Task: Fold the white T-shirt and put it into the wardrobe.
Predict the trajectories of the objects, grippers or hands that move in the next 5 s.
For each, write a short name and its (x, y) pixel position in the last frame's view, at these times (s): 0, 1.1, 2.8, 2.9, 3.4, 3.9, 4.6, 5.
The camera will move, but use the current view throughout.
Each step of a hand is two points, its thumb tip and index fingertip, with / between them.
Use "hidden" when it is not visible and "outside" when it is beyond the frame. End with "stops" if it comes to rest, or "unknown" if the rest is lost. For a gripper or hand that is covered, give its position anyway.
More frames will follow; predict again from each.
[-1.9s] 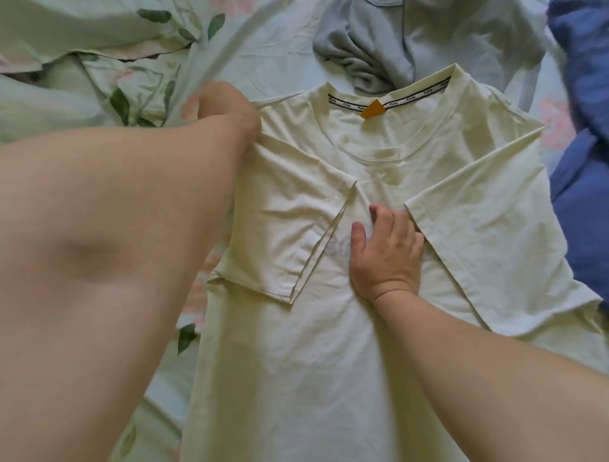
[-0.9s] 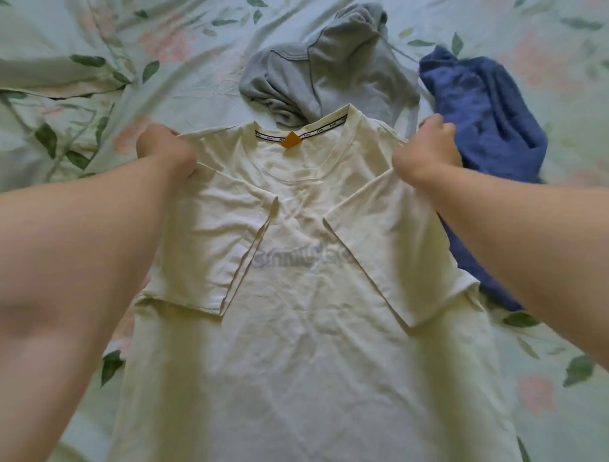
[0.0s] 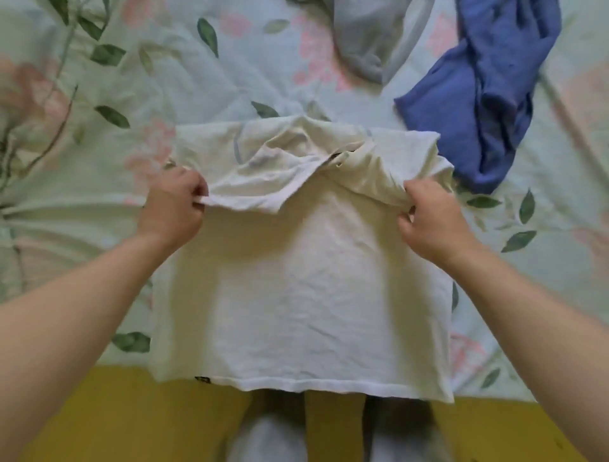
white T-shirt: (304, 262) (305, 290) (303, 285) (305, 288) (307, 286) (305, 258) (305, 254) (305, 299)
left hand: (189, 202)/(199, 197) (186, 354)/(172, 356) (176, 204)/(181, 196) (176, 205)/(190, 200) (161, 190)/(173, 189) (168, 172)/(159, 165) (144, 172)/(133, 150) (134, 315)/(142, 306)
right hand: (408, 215)/(407, 207) (432, 370)/(417, 367) (439, 213)/(449, 211) (439, 213)/(445, 213) (441, 195)/(445, 202) (449, 164)/(453, 179) (467, 164)/(460, 169) (480, 287)/(463, 287)

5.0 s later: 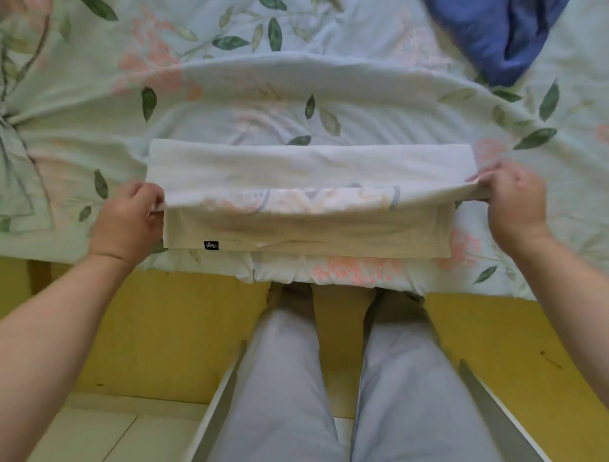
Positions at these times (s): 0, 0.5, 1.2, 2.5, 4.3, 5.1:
white T-shirt: (309, 195) (311, 207) (322, 207) (326, 204) (340, 222) (326, 220)
left hand: (151, 213)/(157, 204) (150, 248)/(165, 249) (317, 194)/(305, 160) (335, 191)/(310, 161) (287, 192)/(291, 197) (267, 192)/(253, 199)
right hand: (485, 178)/(468, 182) (445, 232)/(446, 236) (336, 186)/(345, 156) (446, 186)/(436, 207) (276, 240)/(273, 223) (336, 214)/(340, 195)

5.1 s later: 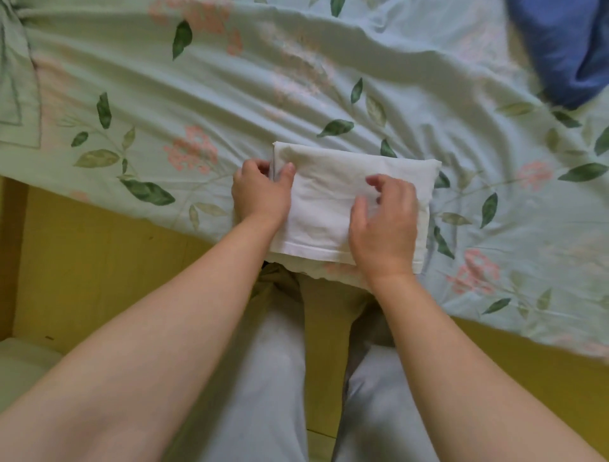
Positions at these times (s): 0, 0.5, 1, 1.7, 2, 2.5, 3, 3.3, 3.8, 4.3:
white T-shirt: (347, 205) (350, 208) outside hidden hidden hidden hidden hidden hidden hidden
left hand: (289, 161)/(270, 166) (285, 172)/(281, 201) outside unknown
right hand: (364, 198)/(371, 179) (418, 194)/(418, 203) (578, 288)/(585, 258) unknown

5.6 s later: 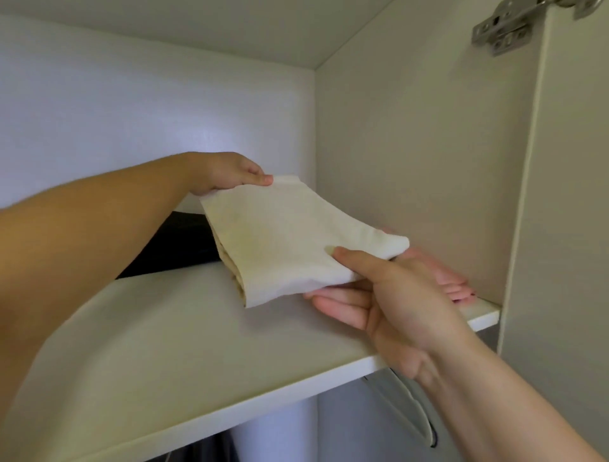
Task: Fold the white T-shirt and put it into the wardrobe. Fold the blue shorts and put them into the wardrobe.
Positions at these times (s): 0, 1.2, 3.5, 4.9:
white T-shirt: (290, 238) (267, 312) hidden hidden
left hand: (273, 181)/(266, 192) (283, 281)/(282, 267) unknown
right hand: (330, 255)/(324, 251) (245, 362)/(218, 339) unknown

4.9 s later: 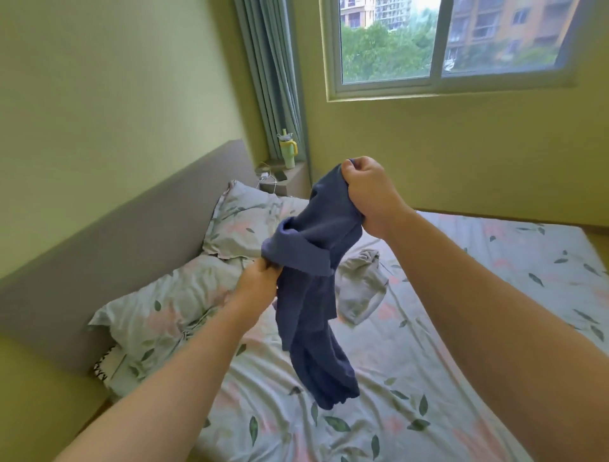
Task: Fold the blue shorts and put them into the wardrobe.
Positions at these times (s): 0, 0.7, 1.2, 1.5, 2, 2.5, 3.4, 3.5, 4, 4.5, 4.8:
blue shorts: (314, 281) (310, 280) (294, 309) (276, 290) (286, 372) (223, 342) (228, 341) (227, 338) (253, 341) (267, 329) (240, 312)
left hand: (282, 263)/(289, 263) (250, 277)/(284, 298) (231, 319)/(233, 318) (169, 282)/(184, 280) (230, 303)/(245, 307) (182, 268)/(191, 272) (193, 244)/(200, 223) (192, 257)/(195, 228) (203, 251)/(200, 239) (156, 215)/(176, 218) (129, 213)/(159, 202)
right hand: (344, 160)/(337, 166) (277, 156)/(274, 175) (321, 170)/(314, 190) (326, 212)/(327, 210) (290, 327)/(294, 336) (261, 292)/(251, 295) (247, 304)/(241, 300) (248, 283)/(243, 283) (237, 230)/(254, 228) (287, 288)/(287, 262) (268, 230)/(280, 211)

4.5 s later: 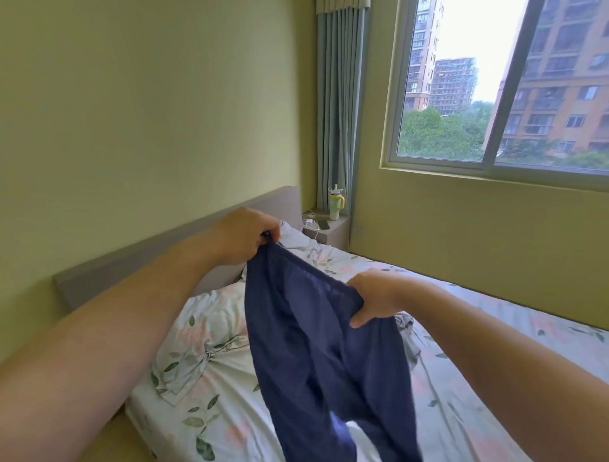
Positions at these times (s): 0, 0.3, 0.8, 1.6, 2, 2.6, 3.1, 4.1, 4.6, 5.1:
blue shorts: (328, 357) (308, 335) (302, 321) (314, 317) (304, 307) (289, 291) (286, 302) (298, 293) (285, 298) (272, 312)
left hand: (260, 237)/(275, 243) (241, 231)/(264, 228) (234, 208)/(260, 212) (271, 226)/(265, 224) (243, 200)/(238, 199) (213, 198)/(210, 194) (229, 217)/(243, 215) (284, 172)/(280, 183) (269, 171)/(267, 189) (250, 180)/(256, 192)
right hand: (351, 324)/(351, 301) (346, 268)/(355, 255) (314, 251)/(339, 264) (332, 250)/(354, 236) (323, 232)/(341, 241) (334, 183)/(333, 195) (346, 216)/(324, 218) (301, 243)/(324, 242) (281, 217)/(307, 201) (270, 249)/(278, 226)

